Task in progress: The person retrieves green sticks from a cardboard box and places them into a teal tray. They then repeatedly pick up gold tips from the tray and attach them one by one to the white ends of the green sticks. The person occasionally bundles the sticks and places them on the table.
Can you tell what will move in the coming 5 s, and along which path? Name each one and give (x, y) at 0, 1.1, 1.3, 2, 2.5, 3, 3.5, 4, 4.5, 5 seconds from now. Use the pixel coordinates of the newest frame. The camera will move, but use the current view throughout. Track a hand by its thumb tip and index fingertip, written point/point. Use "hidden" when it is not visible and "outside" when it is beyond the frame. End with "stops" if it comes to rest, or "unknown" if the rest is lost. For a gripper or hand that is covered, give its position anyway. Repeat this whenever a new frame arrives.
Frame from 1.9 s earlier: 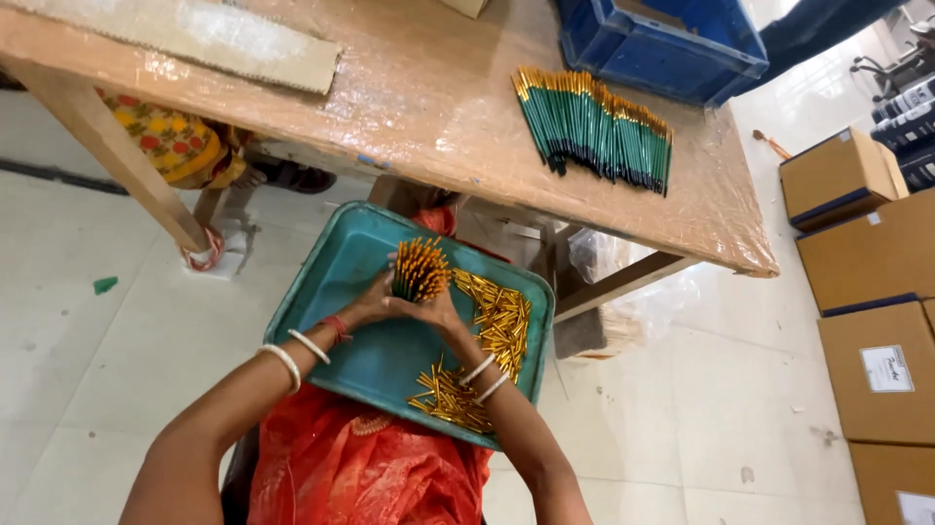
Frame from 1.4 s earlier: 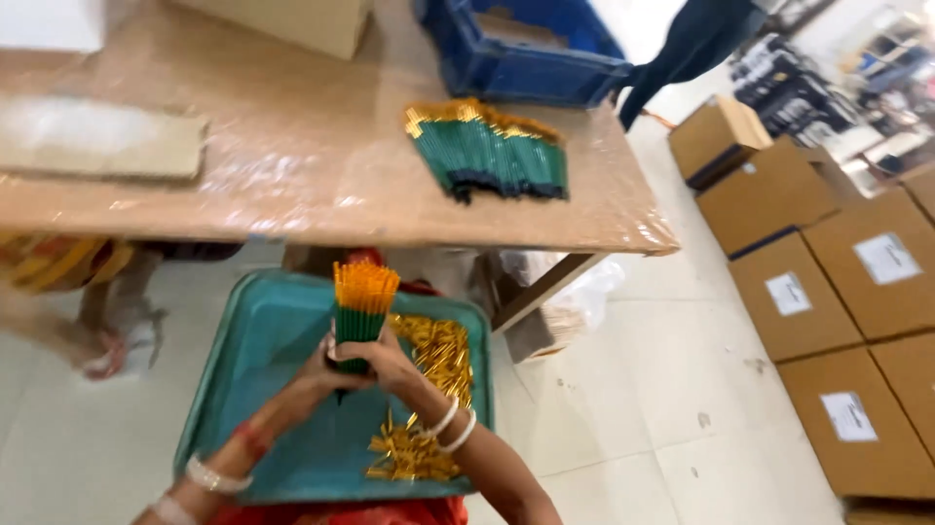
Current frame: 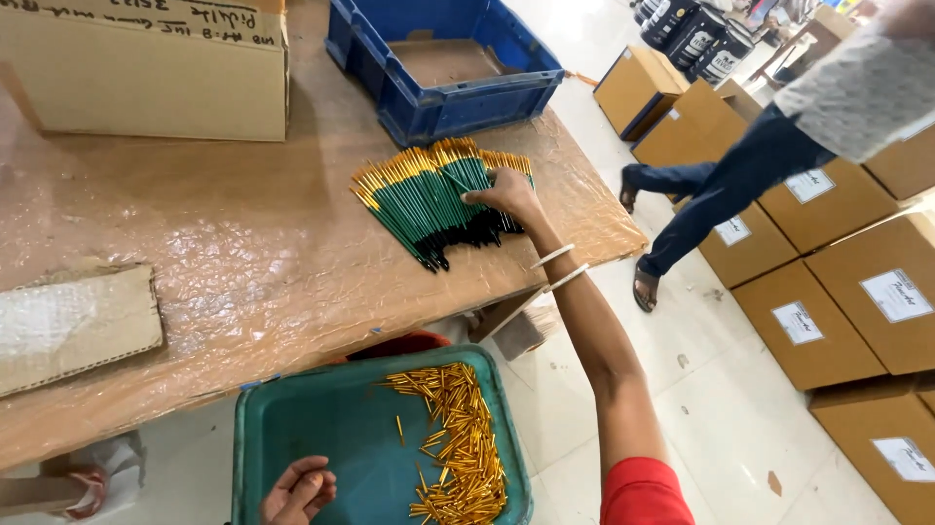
open cardboard box with handwriting: (153, 66) (153, 66) (139, 30) (136, 14) (143, 9) (134, 7) outside outside (119, 42) (89, 115)
bundle of white-ended green sticks: hidden hidden hidden (113, 24) (161, 49) (139, 39) (123, 23) outside outside (225, 201)
left hand: (316, 475)/(321, 462) (333, 474)/(339, 461) (324, 470)/(327, 453) (59, 31)/(64, 18) (149, 67)/(114, 65) (163, 80)/(128, 67) (149, 71)/(118, 61) (125, 27)/(92, 25) outside (281, 244)/(277, 227)
right hand: (466, 202)/(489, 188) (258, 15)/outside (191, 13)/outside (253, 141)/(214, 109) (249, 138)/(217, 109) (246, 139)/(218, 110) (251, 132)/(218, 109) (268, 90)/(227, 67) (238, 61)/(197, 43) (304, 231)/(269, 180)

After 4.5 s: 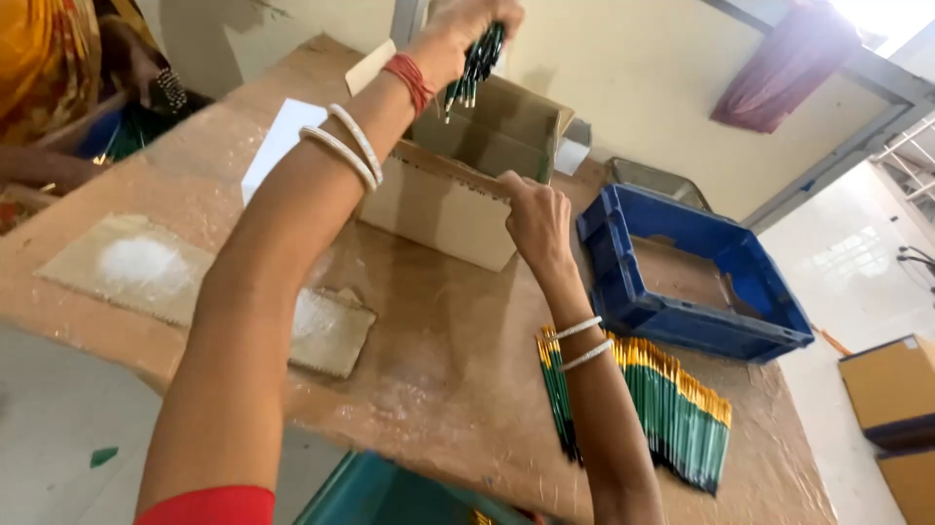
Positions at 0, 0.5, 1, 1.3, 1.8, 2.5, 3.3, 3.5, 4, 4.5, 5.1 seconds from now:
open cardboard box with handwriting: (460, 168) (427, 213) hidden hidden hidden hidden hidden hidden hidden hidden hidden
bundle of white-ended green sticks: (475, 61) (461, 300) outside outside outside outside outside outside outside outside outside
left hand: (518, 26)/(498, 26) (479, 354)/(482, 337) outside/(417, 523) outside outside outside outside outside outside outside outside
right hand: (522, 204)/(504, 185) (501, 354)/(497, 298) outside outside outside outside outside outside outside outside outside

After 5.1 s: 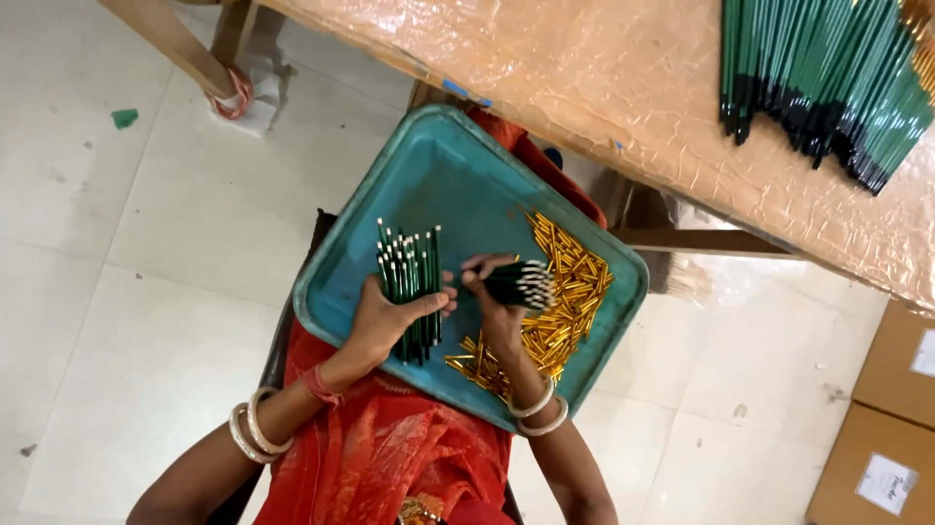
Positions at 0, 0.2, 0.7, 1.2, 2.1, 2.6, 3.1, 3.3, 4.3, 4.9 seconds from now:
bundle of white-ended green sticks: (413, 289) (407, 289) (419, 291) (457, 285) (415, 293) (468, 285) (455, 294) (452, 294) (477, 283) (483, 309)
left hand: (440, 291)/(444, 274) (442, 299)/(441, 284) (453, 304)/(435, 296) (458, 314)/(435, 295) (439, 289)/(442, 285) (450, 319)/(451, 302) (443, 311)/(447, 309) (444, 311)/(439, 302) (424, 287)/(432, 289) (417, 269)/(430, 271)
right hand: (464, 279)/(480, 275) (478, 286)/(494, 287) (470, 301)/(473, 294) (456, 288)/(472, 274) (464, 312)/(458, 296) (484, 260)/(495, 247) (443, 287)/(456, 261) (445, 286)/(456, 263) (456, 277)/(463, 256) (444, 286)/(453, 279)

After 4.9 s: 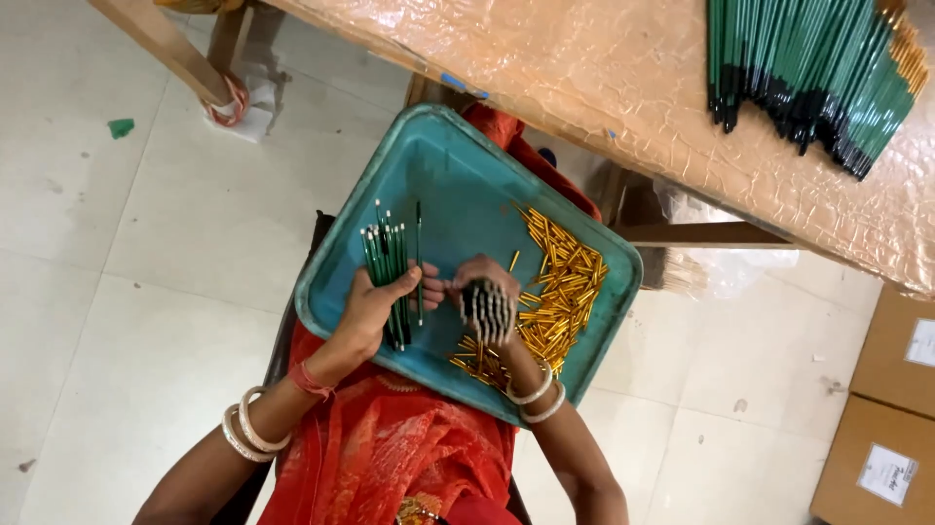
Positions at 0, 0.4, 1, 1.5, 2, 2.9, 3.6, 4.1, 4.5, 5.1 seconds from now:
bundle of white-ended green sticks: (482, 306) (441, 333) (493, 256) (472, 273) (532, 287) (451, 330) (486, 253) (524, 257) (469, 285) (500, 317)
left hand: (418, 266)/(430, 269) (425, 280)/(429, 286) (435, 291)/(446, 288) (442, 301)/(451, 313) (416, 272)/(430, 267) (419, 267)/(428, 268) (439, 292)/(448, 301) (418, 261)/(432, 267) (408, 254)/(419, 250) (414, 258)/(433, 261)
right hand: (444, 284)/(453, 277) (436, 314)/(431, 313) (456, 261)/(476, 245) (441, 276)/(448, 272) (484, 273)/(522, 259) (444, 318)/(436, 312) (449, 267)/(465, 241) (482, 256)/(501, 237) (458, 287)/(468, 256) (441, 313)/(459, 303)

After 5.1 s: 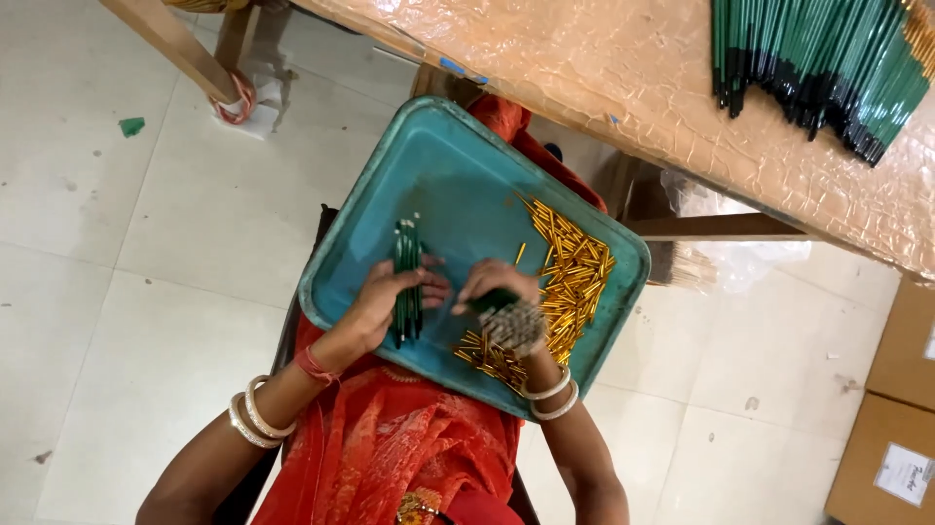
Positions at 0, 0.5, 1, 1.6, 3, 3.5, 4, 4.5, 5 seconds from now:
bundle of white-ended green sticks: (504, 316) (474, 264) (504, 265) (435, 328) (469, 260) (481, 217) outside outside outside
left hand: (418, 259)/(436, 261) (443, 291)/(451, 300) (412, 260)/(430, 279) (417, 251)/(443, 257) (483, 291)/(487, 234) (515, 265)/(507, 173) outside (661, 15)/outside outside
right hand: (445, 313)/(462, 302) (442, 271)/(449, 266) (473, 264)/(495, 236) (431, 316)/(423, 306) (426, 272)/(439, 243) (491, 250)/(510, 199) outside outside outside

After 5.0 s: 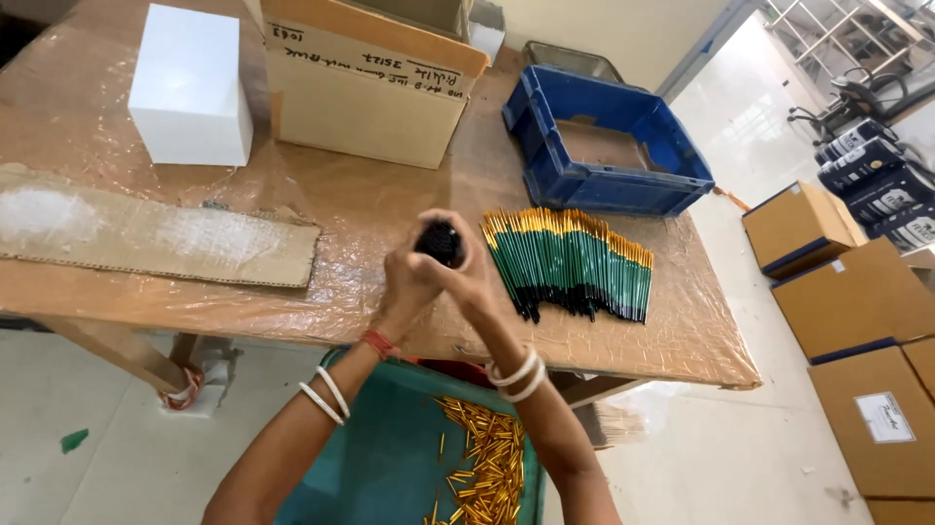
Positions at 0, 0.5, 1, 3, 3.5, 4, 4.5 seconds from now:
bundle of white-ended green sticks: (437, 246) (436, 256) (438, 257) hidden (490, 260) (467, 232) (458, 240)
right hand: (409, 262)/(422, 225) (464, 237)/(465, 231) (466, 244)/(471, 238) (451, 272)/(454, 255) (466, 249)/(469, 246) (453, 223)/(450, 215) (445, 215)/(446, 211)

